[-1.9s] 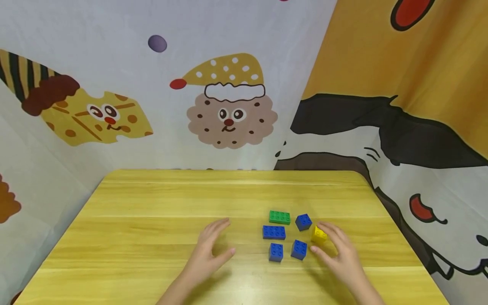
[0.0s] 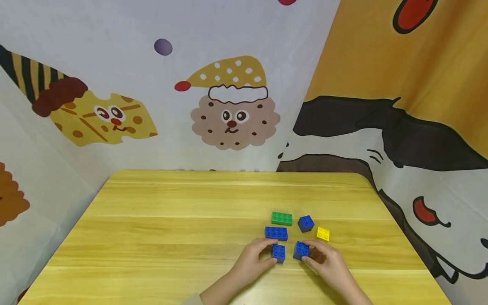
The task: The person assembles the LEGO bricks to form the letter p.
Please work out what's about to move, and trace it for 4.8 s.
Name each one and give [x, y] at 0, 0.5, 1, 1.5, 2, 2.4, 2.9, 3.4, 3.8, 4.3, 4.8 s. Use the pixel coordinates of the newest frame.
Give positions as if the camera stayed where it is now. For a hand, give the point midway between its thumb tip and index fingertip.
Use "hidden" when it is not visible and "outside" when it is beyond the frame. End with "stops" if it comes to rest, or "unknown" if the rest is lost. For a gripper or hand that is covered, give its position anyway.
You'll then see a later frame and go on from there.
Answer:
blue square brick: [278, 252] [275, 252] [260, 247] [246, 239] [243, 236] [243, 235] [242, 235] [242, 238] stops
blue square brick: [301, 250] [301, 251] [296, 247] [286, 238] [275, 229] [264, 225] [252, 224] [245, 226] stops
left hand: [279, 252] [276, 254] [260, 247] [246, 240] [244, 236] stops
right hand: [304, 253] [304, 253] [299, 249] [288, 241] [276, 231] [265, 226] [252, 224] [245, 227] [243, 228] stops

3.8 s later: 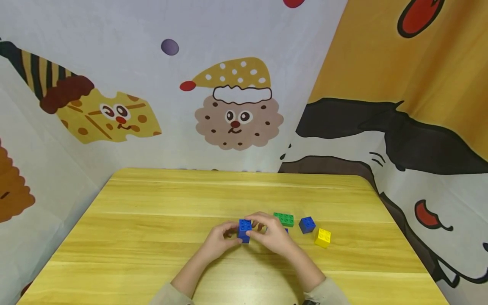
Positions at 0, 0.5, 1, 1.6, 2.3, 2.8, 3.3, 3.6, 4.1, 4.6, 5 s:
right hand: [245, 228] [247, 229] [244, 229] [245, 229] [246, 229] [259, 230] [271, 232] [276, 233] stops

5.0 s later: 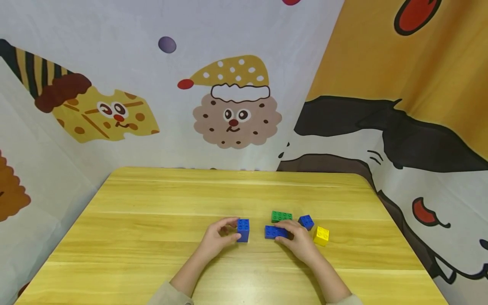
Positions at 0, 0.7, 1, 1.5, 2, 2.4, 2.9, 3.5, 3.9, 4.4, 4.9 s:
long blue brick: [276, 232] [276, 231] [274, 230] [273, 227] [271, 222] [267, 221] [260, 219] [252, 220] stops
right hand: [276, 233] [275, 233] [275, 232] [273, 228] [270, 224] [265, 222] [259, 221] [251, 221] [250, 222] stops

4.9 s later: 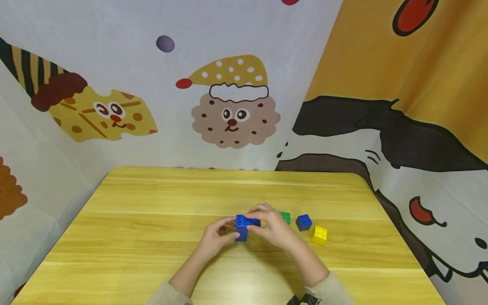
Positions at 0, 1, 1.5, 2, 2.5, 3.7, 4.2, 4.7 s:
right hand: [246, 223] [246, 223] [253, 223] [273, 224] [289, 231] [324, 234] stops

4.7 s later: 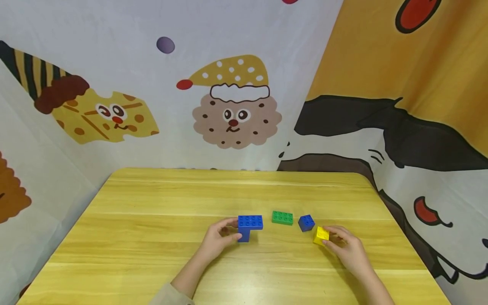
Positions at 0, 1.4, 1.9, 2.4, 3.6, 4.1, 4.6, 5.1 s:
yellow square brick: [321, 236] [291, 222] [273, 217] [258, 215] [245, 216] stops
right hand: [326, 236] [296, 224] [277, 219] [261, 216] [245, 215] stops

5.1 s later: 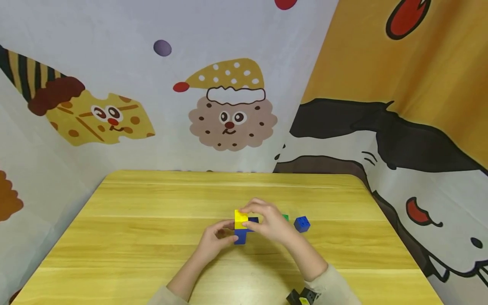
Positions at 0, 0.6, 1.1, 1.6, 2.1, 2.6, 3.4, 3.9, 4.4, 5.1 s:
right hand: [242, 220] [242, 219] [243, 218] [257, 218] [274, 219] [291, 218] [305, 219] stops

